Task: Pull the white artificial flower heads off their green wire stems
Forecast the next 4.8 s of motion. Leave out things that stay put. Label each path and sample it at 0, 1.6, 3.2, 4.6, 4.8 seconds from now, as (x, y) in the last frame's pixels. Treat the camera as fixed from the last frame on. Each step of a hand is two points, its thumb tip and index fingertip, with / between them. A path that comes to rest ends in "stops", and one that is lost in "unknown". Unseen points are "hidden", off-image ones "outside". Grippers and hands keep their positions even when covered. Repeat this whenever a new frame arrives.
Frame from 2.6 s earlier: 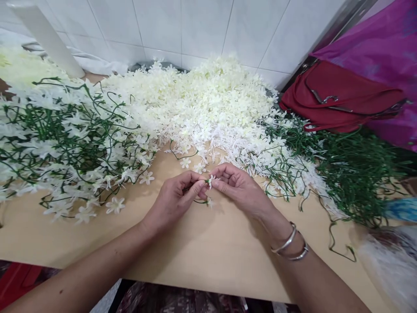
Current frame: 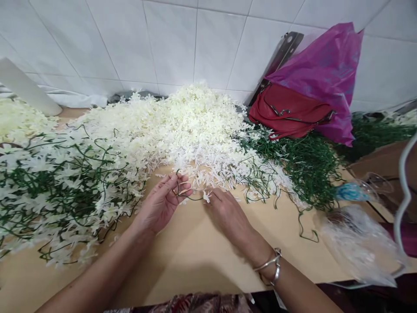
green wire stem with white flowers: (192, 197) hidden (183, 175) hidden hidden
small bunch of green wire stems: hidden hidden hidden (206, 183) (197, 189)
left hand: (178, 175)/(180, 176) (219, 167)/(239, 161) unknown
right hand: (209, 201)/(203, 203) (230, 205)/(231, 209) (222, 205)/(216, 207) (212, 176)/(209, 178) (201, 182)/(198, 184)

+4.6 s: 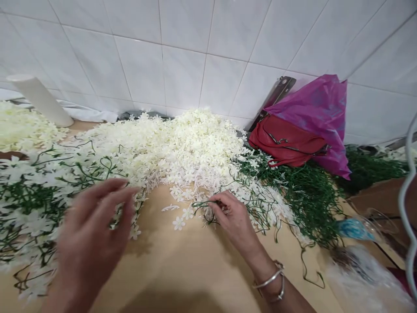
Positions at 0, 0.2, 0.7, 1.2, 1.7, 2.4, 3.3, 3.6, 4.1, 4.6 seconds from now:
small bunch of green wire stems: (205, 210) (194, 215) (190, 216) (182, 223) (187, 212) (176, 225) stops
right hand: (211, 202)/(208, 203) (199, 207)/(196, 209) (201, 217)/(197, 212) (189, 215)/(186, 220) (195, 198)/(199, 195) (207, 209)/(205, 213) (196, 195)/(194, 200) (187, 194)/(185, 197) (181, 199)/(184, 199) (180, 204)/(180, 204)

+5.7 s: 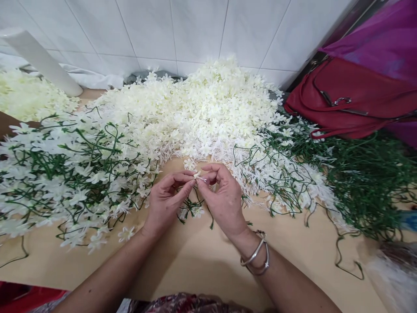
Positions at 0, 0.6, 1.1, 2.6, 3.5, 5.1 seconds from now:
white flower head: (197, 177) (211, 168) (216, 165) (201, 178) (196, 183) (191, 175)
left hand: (194, 182)/(194, 183) (187, 178)/(190, 173) (196, 180)/(199, 174) (191, 180)/(193, 181) (192, 182)/(192, 188) (188, 180)/(190, 180)
right hand: (200, 179)/(202, 169) (211, 168)/(212, 170) (217, 164)/(219, 166) (199, 177)/(201, 177) (194, 181)/(196, 184) (206, 168)/(205, 163)

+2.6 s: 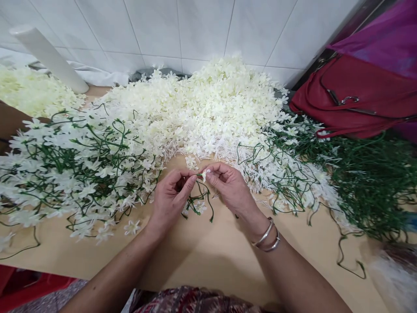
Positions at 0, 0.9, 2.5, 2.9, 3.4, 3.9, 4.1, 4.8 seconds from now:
white flower head: (205, 175) (199, 180) (195, 172) (192, 168) (189, 166) (188, 162) hidden hidden
small white flower stamen: hidden hidden hidden hidden hidden (226, 173) (224, 171) (215, 179)
left hand: (196, 177)/(197, 177) (196, 179)/(195, 184) (192, 176)/(194, 177) (189, 173)/(188, 172) (184, 169)/(180, 166) (186, 172)/(179, 163) (188, 174)/(181, 163) (195, 175)/(192, 168)
right hand: (203, 174)/(205, 174) (198, 177)/(199, 180) (210, 165)/(209, 160) unknown

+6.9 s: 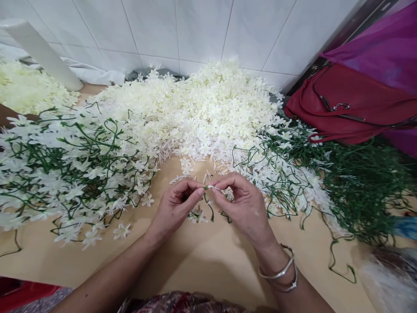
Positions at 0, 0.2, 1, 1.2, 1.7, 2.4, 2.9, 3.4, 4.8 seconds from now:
small bunch of green wire stems: (203, 201) (203, 203) (202, 205) (200, 207) (200, 207) (201, 208) (188, 198) (188, 198) hidden
left hand: (206, 189)/(205, 193) (206, 190)/(205, 195) (204, 189)/(204, 196) (203, 191)/(204, 196) (201, 190)/(201, 198) (202, 192)/(203, 198) (169, 163)/(167, 142) (131, 145)/(106, 109) (203, 178)/(198, 177)
right hand: (214, 190)/(216, 192) (213, 191)/(209, 191) (206, 188)/(207, 188) (209, 190)/(209, 190) (206, 190)/(206, 195) (207, 191)/(206, 196) (231, 170)/(229, 169) (206, 188)/(203, 189) (224, 175)/(221, 181)

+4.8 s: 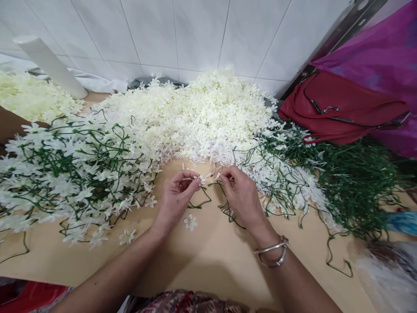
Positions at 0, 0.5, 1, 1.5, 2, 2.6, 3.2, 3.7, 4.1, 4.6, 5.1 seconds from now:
white flower head: (200, 180) (204, 176) (210, 179) (210, 180) (208, 178) (217, 175) (230, 171) (230, 171) (229, 170) (227, 174) (210, 189)
branched green wire stem: (201, 197) (201, 197) (201, 197) (201, 197) (201, 197) (201, 197) (203, 197) (202, 188) (203, 179) (202, 181) (195, 198)
left hand: (204, 179)/(199, 178) (203, 178)/(201, 175) (206, 184)/(206, 180) (205, 183)/(207, 182) (206, 181)/(203, 181) (196, 175)/(196, 173) (196, 188)/(195, 188) (189, 181)/(188, 184) (196, 170)/(189, 165) (198, 175)/(193, 178) (202, 185)/(203, 186)
right hand: (223, 176)/(221, 181) (211, 180)/(206, 180) (210, 183)/(217, 176) (210, 182)/(218, 174) (209, 180)/(210, 180) (219, 176)/(218, 175) (230, 170)/(232, 172) (230, 170)/(231, 172) (229, 171)/(230, 172) (226, 173)/(228, 175) (209, 187)/(209, 187)

